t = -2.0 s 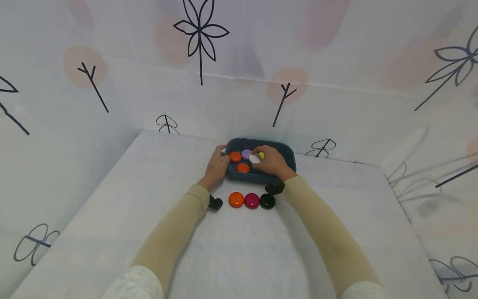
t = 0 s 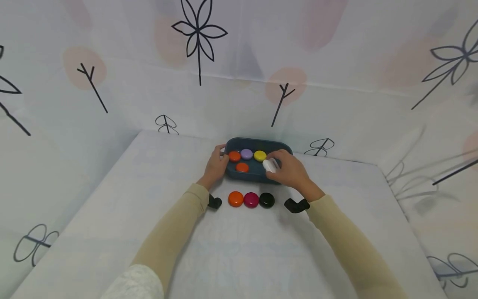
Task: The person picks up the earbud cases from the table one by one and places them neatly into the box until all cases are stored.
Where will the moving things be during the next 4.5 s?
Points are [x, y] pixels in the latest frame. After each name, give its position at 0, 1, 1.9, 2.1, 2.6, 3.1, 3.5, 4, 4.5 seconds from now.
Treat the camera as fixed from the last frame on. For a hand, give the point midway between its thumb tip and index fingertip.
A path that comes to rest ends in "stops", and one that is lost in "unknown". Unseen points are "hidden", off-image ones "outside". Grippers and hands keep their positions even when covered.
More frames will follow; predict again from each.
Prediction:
white earbud case: [270, 165] [283, 175] [285, 194] [284, 196] [281, 198] stops
right hand: [274, 167] [287, 177] [288, 195] [287, 197] [284, 199] [284, 200] [283, 195] [282, 189] [279, 177]

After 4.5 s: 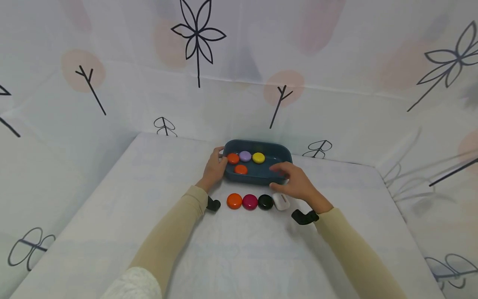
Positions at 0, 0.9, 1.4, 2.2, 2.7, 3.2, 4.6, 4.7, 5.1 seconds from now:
round orange earbud case: [241, 169] [241, 169] [241, 169] [241, 169] [241, 169] [241, 167] [242, 169] [242, 171] [239, 187]
right hand: [278, 179] [263, 164] [255, 162] [247, 166] [247, 169] [248, 167] [247, 169] [246, 171] [243, 189]

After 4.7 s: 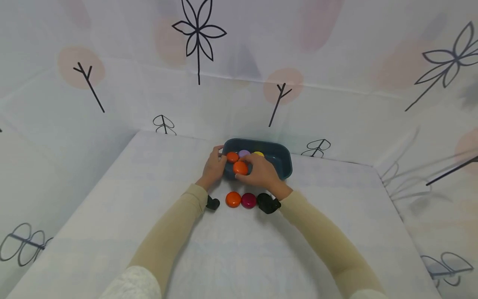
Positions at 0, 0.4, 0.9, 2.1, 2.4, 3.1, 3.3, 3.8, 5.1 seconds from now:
round orange earbud case: [240, 168] [237, 184] [236, 203] [234, 214] stops
right hand: [245, 168] [241, 185] [240, 205] [237, 216] [237, 217] [239, 211] [239, 208] [244, 192] [263, 159]

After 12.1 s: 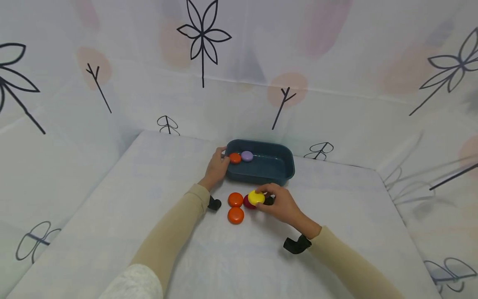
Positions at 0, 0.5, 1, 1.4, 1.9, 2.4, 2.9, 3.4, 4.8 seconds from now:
round yellow earbud case: [256, 198] [255, 212] [253, 219] stops
right hand: [263, 200] [262, 215] [259, 222] [260, 222] [258, 220] [258, 215] [259, 207] [260, 192] [262, 161]

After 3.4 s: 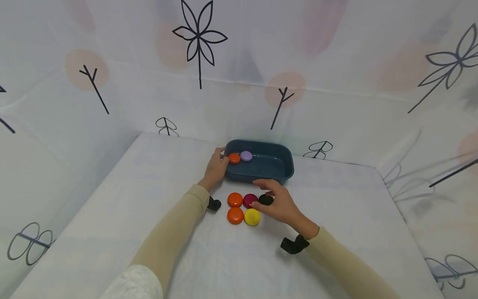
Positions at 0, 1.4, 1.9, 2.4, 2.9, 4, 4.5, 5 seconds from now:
right hand: [260, 194] [261, 162] [258, 155] [257, 151] [256, 150] [252, 155] stops

